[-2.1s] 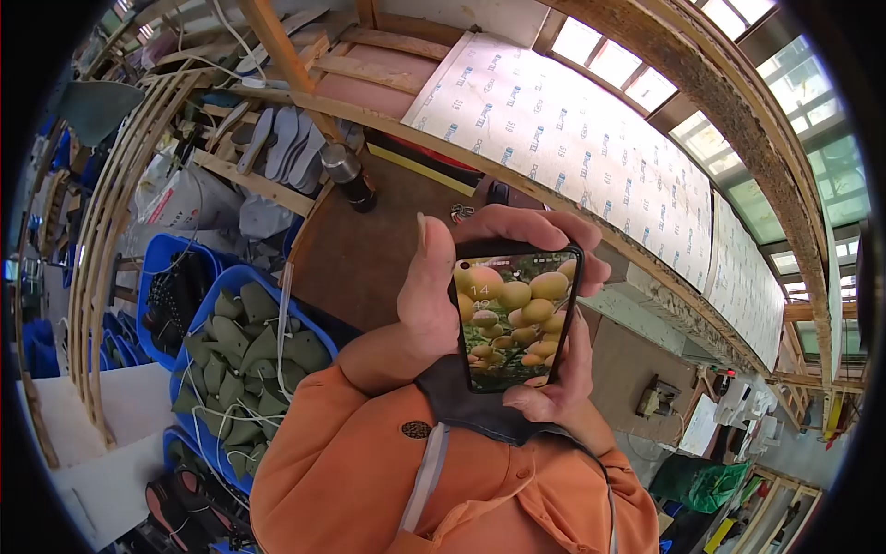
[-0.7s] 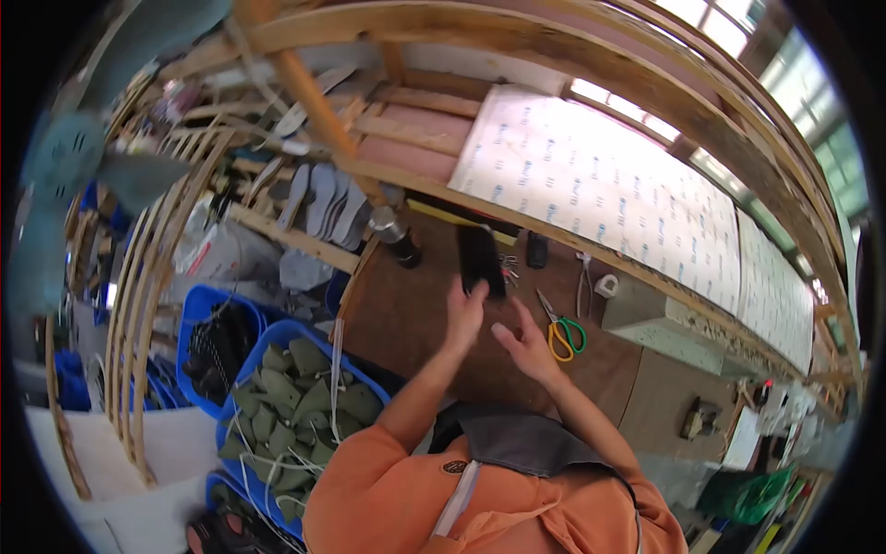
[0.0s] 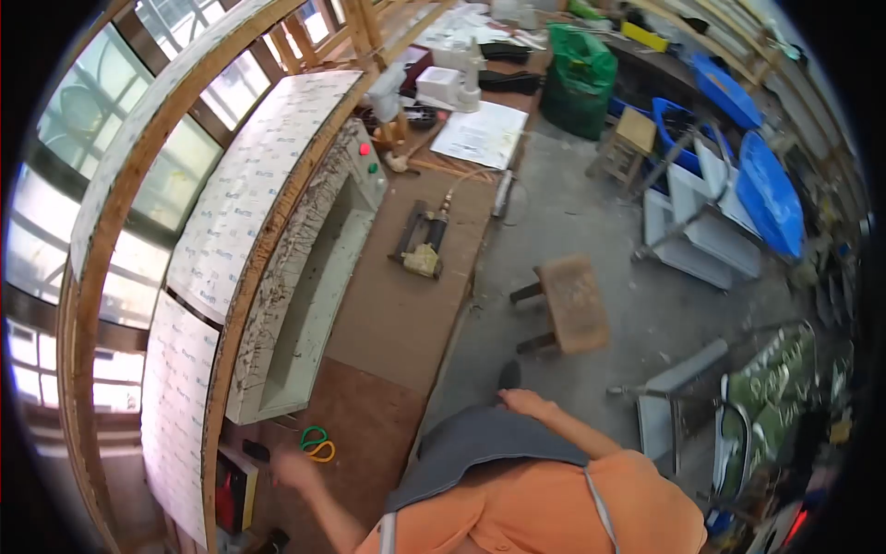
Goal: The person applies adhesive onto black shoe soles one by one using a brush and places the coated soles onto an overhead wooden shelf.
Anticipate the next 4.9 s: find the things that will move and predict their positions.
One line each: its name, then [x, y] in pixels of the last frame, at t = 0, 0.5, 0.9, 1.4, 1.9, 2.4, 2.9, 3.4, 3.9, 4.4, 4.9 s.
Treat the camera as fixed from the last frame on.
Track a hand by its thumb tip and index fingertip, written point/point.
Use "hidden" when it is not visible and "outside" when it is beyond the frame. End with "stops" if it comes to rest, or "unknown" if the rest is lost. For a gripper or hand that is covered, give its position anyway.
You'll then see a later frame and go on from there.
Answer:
small wooden stool: [570, 305] [573, 286] [580, 294] hidden hidden hidden [555, 342] stops
reddish-pink insole: hidden hidden [503, 30] [503, 30] [503, 30] [503, 30] [503, 30] [503, 30] [498, 28] [524, 23] [515, 56]
left hand: [272, 463]/[269, 469] [447, 336]/[438, 327] [496, 207]/[490, 197] [571, 117]/[563, 118] [583, 79]/[576, 79] [550, 32]/[544, 33] [551, 35]/[549, 41] [520, 20]/[523, 29] [509, 29]/[502, 30] [529, 20]/[530, 22] [511, 52]/[513, 55]
right hand: [501, 406]/[507, 395] [560, 300]/[562, 305] [577, 331]/[578, 336] [621, 175]/[618, 178] [619, 132]/[619, 136] [545, 25]/[547, 25] [531, 20]/[524, 12] [529, 8]/[524, 3] [540, 4]/[541, 2] [552, 28]/[549, 30] [507, 52]/[505, 53]

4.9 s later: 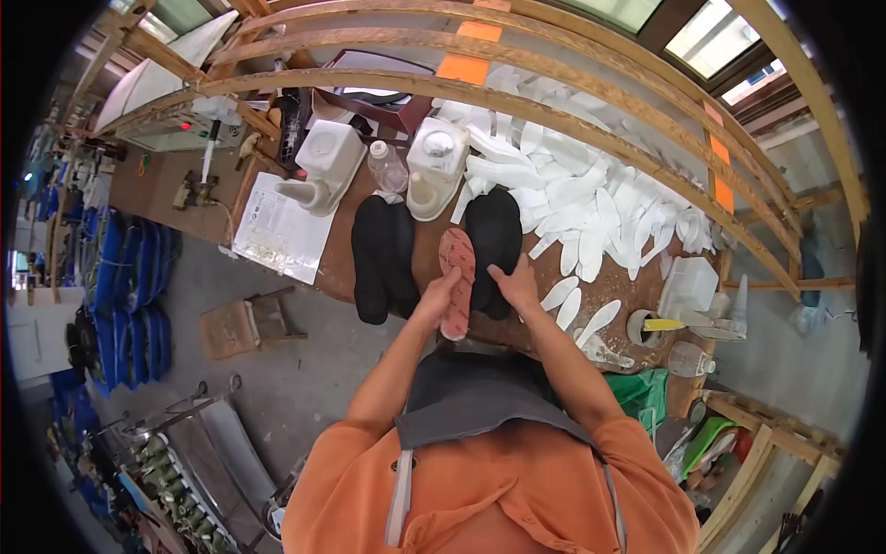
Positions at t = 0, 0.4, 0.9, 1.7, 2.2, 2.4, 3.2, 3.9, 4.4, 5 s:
reddish-pink insole: [455, 281] [457, 269] [444, 263] [487, 280] [451, 281] [432, 270] hidden hidden hidden hidden
stack of black soles: [493, 251] [491, 254] [489, 252] [505, 245] [497, 253] [504, 251] [479, 279] [451, 297] [580, 313] [576, 302]
small pile of black soles: hidden hidden hidden hidden hidden hidden [532, 276] [481, 249] stops
left hand: [454, 271]/[466, 279] [465, 272]/[467, 278] [450, 261]/[457, 262] [490, 279]/[492, 283] [453, 278]/[462, 279] [437, 272]/[444, 269] [481, 296]/[493, 284] [446, 329]/[443, 302] [542, 307]/[581, 277] [547, 300]/[562, 259]
right hand: [495, 269]/[514, 268] [502, 269]/[503, 269] [510, 270]/[509, 267] [521, 259]/[511, 260] [503, 260]/[498, 259] [516, 257]/[508, 255] [515, 267]/[517, 249] [548, 284]/[554, 260] [584, 340]/[609, 318] [593, 327]/[608, 314]

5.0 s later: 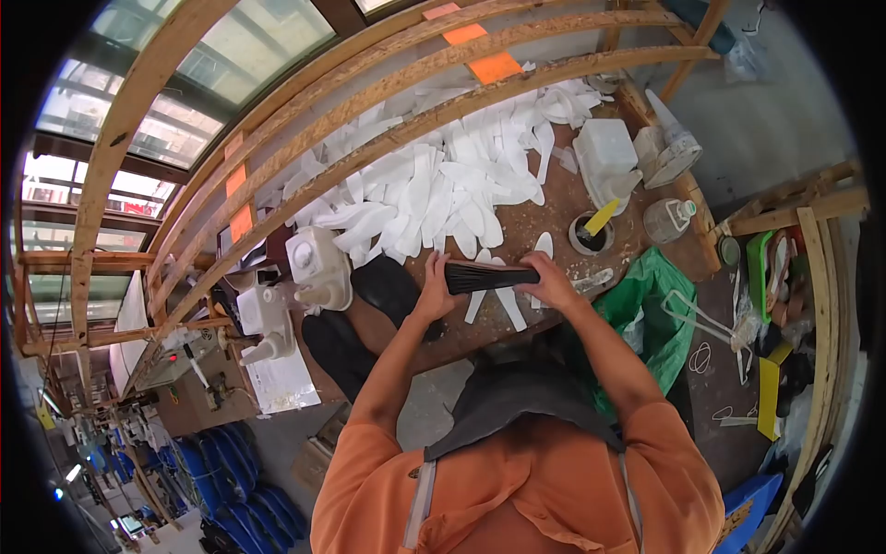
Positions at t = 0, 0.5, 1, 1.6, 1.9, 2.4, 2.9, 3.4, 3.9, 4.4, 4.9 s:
stack of black soles: [490, 276] [459, 323] [412, 307] [491, 334] [504, 340] [453, 339] [452, 322] [516, 307] [496, 306] [492, 300] [489, 289]
yellow-handled glue brush: [601, 219] [601, 219] [601, 219] [601, 219] [595, 223] [592, 219] [594, 224] [644, 220] [622, 234] [661, 224] [611, 229]
left hand: [468, 293]/[448, 253] [420, 332]/[486, 334] [414, 314]/[434, 290] [487, 350]/[506, 312] [501, 366]/[521, 323] [451, 374]/[478, 330] [444, 350]/[475, 312] [506, 329]/[531, 298] [490, 318]/[517, 291] [481, 304]/[509, 285] [478, 293]/[502, 278]
right hand: [522, 284]/[527, 260] [455, 270]/[434, 246] [442, 376]/[449, 324] [613, 235]/[623, 228] [591, 216]/[602, 213] [593, 220]/[604, 220] [591, 222]/[596, 220] [640, 219]/[636, 211] [616, 233]/[614, 226] [651, 228]/[652, 218] [614, 234]/[616, 227]

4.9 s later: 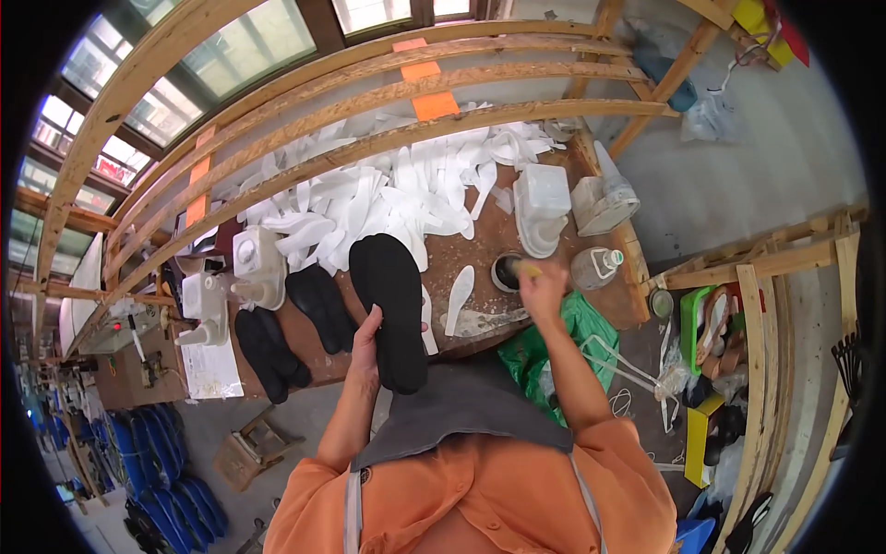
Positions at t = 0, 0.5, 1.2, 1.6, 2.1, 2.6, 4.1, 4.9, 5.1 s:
stack of black soles: [393, 307] [396, 307] [380, 326] [369, 322] [382, 295] [355, 270] [296, 262] [260, 298] [263, 309]
yellow-handled glue brush: [527, 269] [532, 256] [405, 280] [488, 205] [397, 291] [397, 363] [404, 372] [452, 372] [416, 384]
black shoe sole: hidden hidden [411, 333] [403, 326] [420, 300] [400, 263] [347, 251] [308, 288] [307, 293]
left hand: [381, 309]/[409, 300] [380, 315]/[406, 306] [374, 385]/[409, 329] [364, 385]/[399, 322] [307, 341]/[383, 286] [290, 315]/[351, 254] [279, 255]/[315, 214] [240, 301]/[251, 258] [242, 313]/[252, 269]
right hand: [529, 274]/[533, 268] [529, 260]/[531, 251] [432, 255]/[420, 230] [490, 210]/[502, 182] [412, 308]/[403, 298] [412, 362]/[399, 358] [434, 398]/[422, 408] [477, 373]/[466, 367] [442, 394]/[423, 380]

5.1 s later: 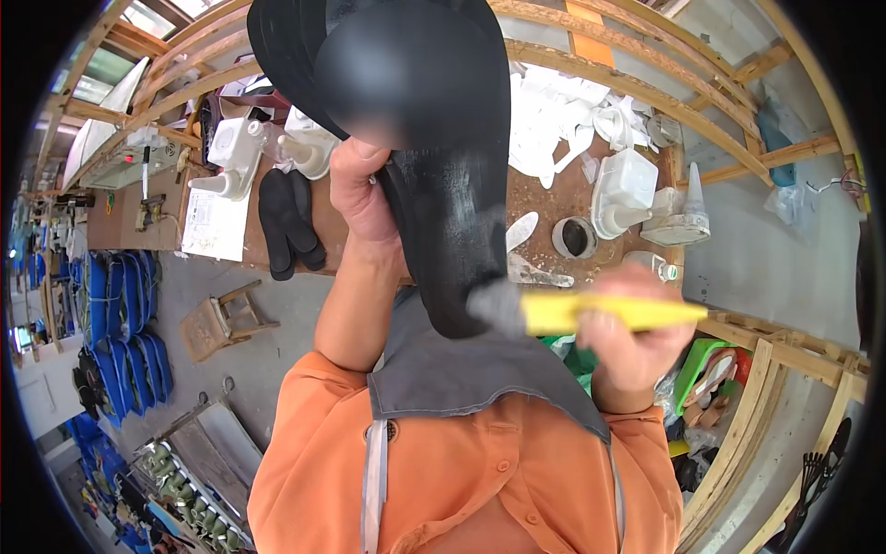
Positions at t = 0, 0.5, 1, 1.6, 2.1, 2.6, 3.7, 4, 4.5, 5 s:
stack of black soles: [401, 138] [380, 170] [374, 150] [434, 154] [486, 6] [483, 172] [527, 146] [512, 155] [499, 147] [474, 131]
yellow-handled glue brush: [584, 312] [639, 287] [679, 152] [670, 115] [740, 207] [610, 121] [585, 216] [598, 225] [549, 301] [543, 385]
black shoe sole: [440, 152] [435, 176] [437, 180] [479, 201] [564, 14] stops
black shoe sole: hidden hidden hidden hidden hidden [514, 194] [572, 187] [561, 175] [546, 167] [520, 147]
left hand: [360, 132]/[420, 79] [355, 200]/[412, 117] [343, 217]/[434, 127] [426, 214]/[488, 155] outside/[512, 9] [480, 214]/[522, 185] [528, 236]/[561, 189] [448, 168]/[535, 156] [432, 138]/[531, 125] [467, 127]/[535, 102]
right hand: [591, 333]/[587, 310] [668, 259]/[679, 229] [669, 150]/[674, 121] [667, 90]/[665, 77] [744, 206]/[743, 195] [613, 121]/[614, 97] [601, 245]/[593, 227] [582, 272]/[576, 256] [573, 309]/[569, 301] [556, 388]/[547, 392]

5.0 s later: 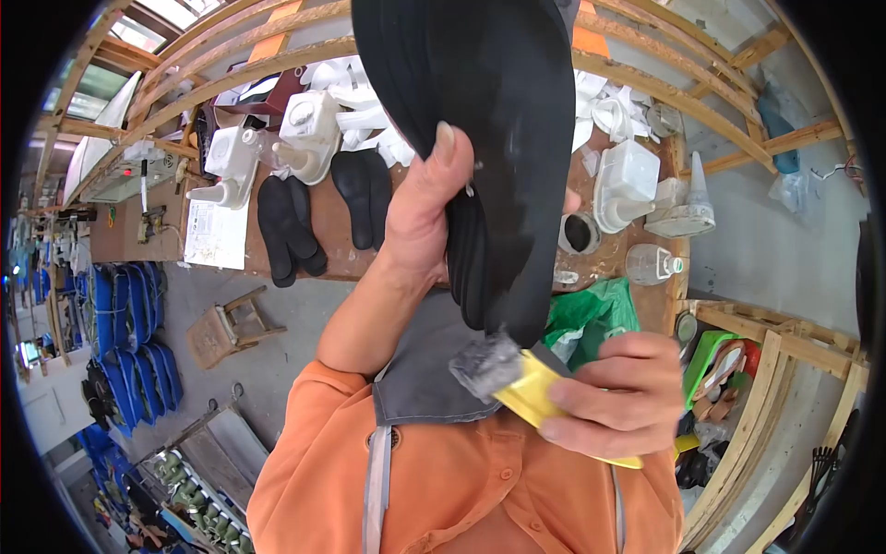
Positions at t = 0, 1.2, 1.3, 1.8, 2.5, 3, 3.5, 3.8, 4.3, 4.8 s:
stack of black soles: [457, 132] [400, 143] [384, 146] [385, 142] [397, 163] [417, 101] [362, 30] [392, 65] [383, 83] [440, 180]
yellow-handled glue brush: [540, 395] [595, 362] [575, 343] [668, 204] [692, 107] [687, 11] [715, 148] [552, 105] [480, 146] [548, 134]
black shoe sole: [509, 145] [474, 145] [463, 148] [446, 145] [465, 205] [470, 151] outside stops
left hand: [447, 128]/[522, 97] [350, 81]/[478, 36] [336, 86]/[466, 32] [343, 141]/[418, 80] [382, 201]/[474, 150] [419, 130]/[471, 109] [342, 13]/[385, 13] [367, 56]/[406, 53] [356, 68]/[412, 59] [429, 210]/[484, 186]
right hand: [554, 397]/[543, 402] [612, 387]/[610, 396] [588, 385]/[584, 378] [692, 213]/[692, 179] [695, 122]/[683, 96] [703, 7]/[692, 3] [727, 148]/[721, 135] [537, 85]/[534, 77] [438, 121]/[457, 142] [565, 136]/[560, 101]

